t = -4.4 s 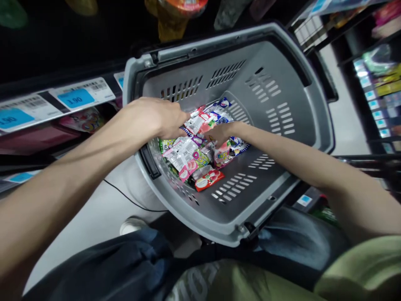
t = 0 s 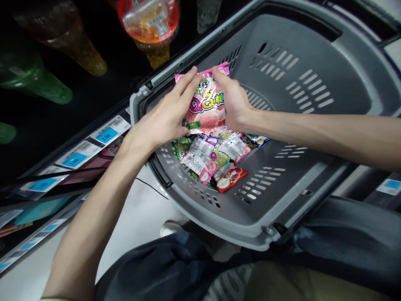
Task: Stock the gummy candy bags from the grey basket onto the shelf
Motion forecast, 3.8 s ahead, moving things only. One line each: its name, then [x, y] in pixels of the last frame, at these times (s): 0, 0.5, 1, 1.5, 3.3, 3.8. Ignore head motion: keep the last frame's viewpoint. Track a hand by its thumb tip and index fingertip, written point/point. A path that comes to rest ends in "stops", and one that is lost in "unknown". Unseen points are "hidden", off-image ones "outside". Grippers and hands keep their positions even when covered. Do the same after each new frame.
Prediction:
pink peach gummy bag: [204, 101] [204, 103] [204, 103] [203, 104] [199, 34] [212, 64]
left hand: [194, 130]/[213, 71] [194, 131]/[208, 76] [194, 133]/[209, 77] [194, 132]/[211, 76] [193, 76]/[191, 38] [204, 117]/[200, 73]
right hand: [209, 67]/[198, 88] [210, 69]/[200, 85] [207, 68]/[202, 87] [208, 68]/[207, 87] unknown

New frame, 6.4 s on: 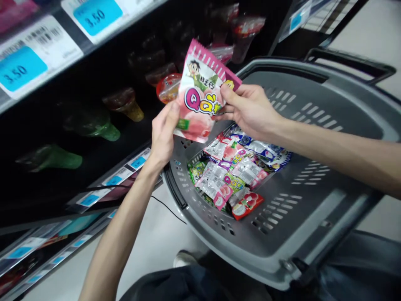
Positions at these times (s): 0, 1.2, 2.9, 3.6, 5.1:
pink peach gummy bag: [203, 94] [208, 118] outside hidden hidden
right hand: [219, 86]/[217, 103] [217, 102]/[216, 102] unknown

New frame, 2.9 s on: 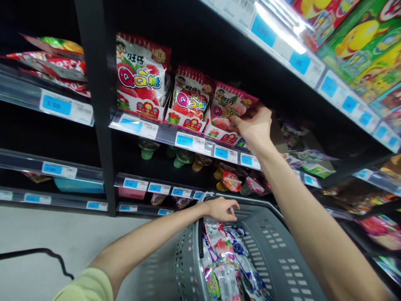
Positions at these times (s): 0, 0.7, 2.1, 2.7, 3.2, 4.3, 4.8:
purple grape gummy bag: hidden hidden hidden hidden hidden [242, 227] [243, 207]
left hand: [236, 222]/[240, 211] [237, 223]/[240, 211] [230, 230]/[227, 226] [219, 233]/[218, 225] [219, 232]/[218, 226] [237, 236]/[239, 217] [248, 220]/[246, 204]
right hand: [229, 113]/[239, 104] [224, 121]/[235, 101] [234, 225]/[230, 223] [218, 267]/[214, 249] [218, 247]/[213, 245] [249, 209]/[250, 221] [263, 204]/[249, 208]

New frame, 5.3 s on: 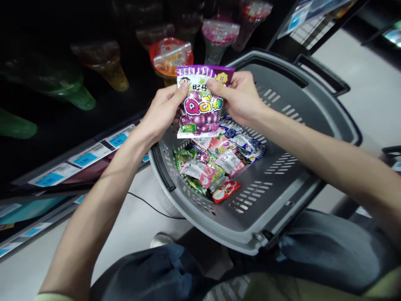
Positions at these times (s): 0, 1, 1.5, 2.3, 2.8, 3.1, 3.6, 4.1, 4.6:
purple grape gummy bag: [202, 102] [203, 105] [205, 105] [209, 98] [204, 95] [204, 97] [195, 83] [198, 81] [198, 82]
left hand: [191, 79]/[191, 101] [197, 84]/[196, 104] [199, 92]/[196, 80] [208, 132]/[197, 65] [195, 126]/[186, 63] [193, 128]/[185, 67] [193, 117]/[167, 48] stops
right hand: [208, 83]/[207, 87] [205, 92]/[208, 89] [211, 74]/[211, 89] [222, 59]/[218, 81] [218, 59]/[217, 83] [222, 51]/[216, 66] [217, 60]/[212, 69] stops

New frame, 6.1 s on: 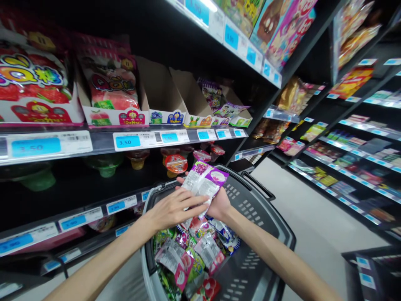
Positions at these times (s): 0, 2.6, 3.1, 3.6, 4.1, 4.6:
purple grape gummy bag: [202, 187] [217, 108] hidden hidden hidden hidden
left hand: [192, 208]/[209, 208] [189, 206]/[206, 199] [188, 213]/[194, 214] [180, 220]/[179, 215] stops
right hand: [209, 174]/[187, 175] [220, 116]/[217, 110] [211, 176]/[212, 179] [218, 250]/[205, 246] [220, 276]/[198, 270] [207, 286]/[196, 290]

